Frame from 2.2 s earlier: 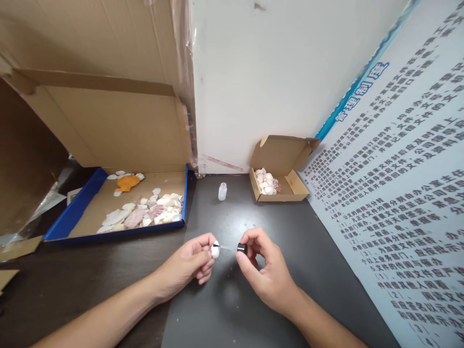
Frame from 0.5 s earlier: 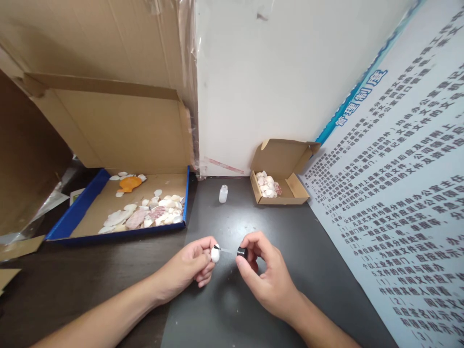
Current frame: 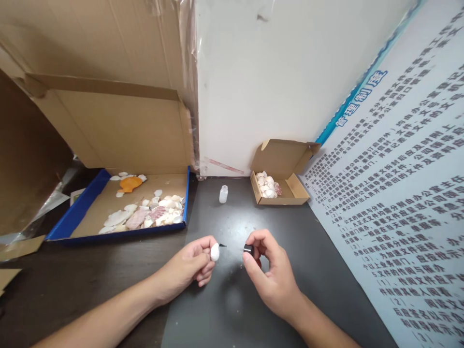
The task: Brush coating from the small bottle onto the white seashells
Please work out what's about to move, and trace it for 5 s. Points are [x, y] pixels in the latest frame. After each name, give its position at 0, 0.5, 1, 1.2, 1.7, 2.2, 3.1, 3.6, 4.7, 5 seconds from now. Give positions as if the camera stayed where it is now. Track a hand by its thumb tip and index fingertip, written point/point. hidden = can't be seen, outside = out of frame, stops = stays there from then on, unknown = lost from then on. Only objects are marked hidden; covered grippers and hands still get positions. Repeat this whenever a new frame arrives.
black bottle cap with brush: [246, 248] [245, 247] [245, 249] [243, 252] [243, 253] [243, 252] [245, 254] [238, 257] stops
right hand: [245, 254]/[247, 250] [244, 254]/[246, 249] [244, 256]/[246, 251] [241, 260]/[243, 253] [244, 258]/[244, 254] [242, 260]/[243, 254] [243, 260]/[243, 254] [239, 265]/[240, 258] stops

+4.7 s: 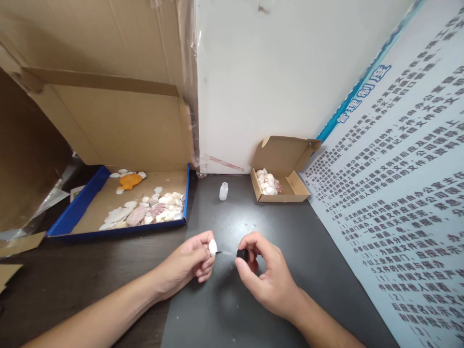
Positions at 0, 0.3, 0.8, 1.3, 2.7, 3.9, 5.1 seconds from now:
black bottle cap with brush: [240, 254] [240, 254] [241, 253] [243, 251] [242, 251] [243, 249] [245, 245]
right hand: [240, 261]/[240, 255] [240, 262]/[240, 255] [241, 260]/[242, 255] [242, 256]/[242, 251] [241, 256]/[242, 251] [243, 252]/[243, 249] [244, 249]/[245, 246]

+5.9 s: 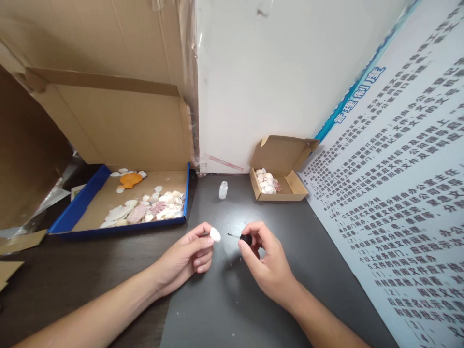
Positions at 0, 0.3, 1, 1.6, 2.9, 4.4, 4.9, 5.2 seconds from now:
small white seashell: [215, 235] [215, 235] [214, 235] [215, 245] [218, 250] [214, 240] [214, 243] [215, 244]
left hand: [217, 239]/[212, 241] [217, 240]/[212, 242] [217, 238]/[210, 242] [218, 247]/[212, 251] [222, 251]/[215, 255] [217, 244]/[214, 247] [217, 247]/[214, 249] [217, 250]/[214, 251]

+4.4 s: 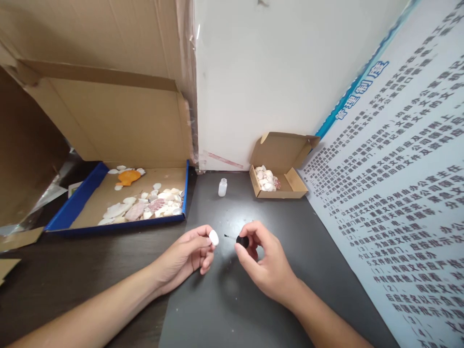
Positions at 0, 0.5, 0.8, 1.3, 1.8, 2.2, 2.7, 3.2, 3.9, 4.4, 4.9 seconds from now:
small white seashell: [214, 238] [213, 241] [214, 242] [214, 243] [215, 245] [215, 245] [216, 246] [216, 247] [216, 248] [215, 244] [214, 245]
left hand: [217, 241]/[213, 244] [216, 245]/[213, 247] [216, 247]/[213, 248] [215, 249]/[213, 249] [214, 249]/[213, 249] [216, 248]/[214, 252] [219, 247]/[214, 254] [220, 247]/[216, 254] [222, 248]/[214, 253] stops
right hand: [240, 248]/[242, 242] [241, 247]/[244, 243] [242, 246]/[246, 242] [242, 245]/[243, 242] [243, 245]/[244, 240] [242, 243]/[245, 237] [245, 239]/[247, 237] [244, 240]/[245, 238] [242, 242]/[244, 239] [242, 245]/[243, 240] [241, 245]/[244, 240]

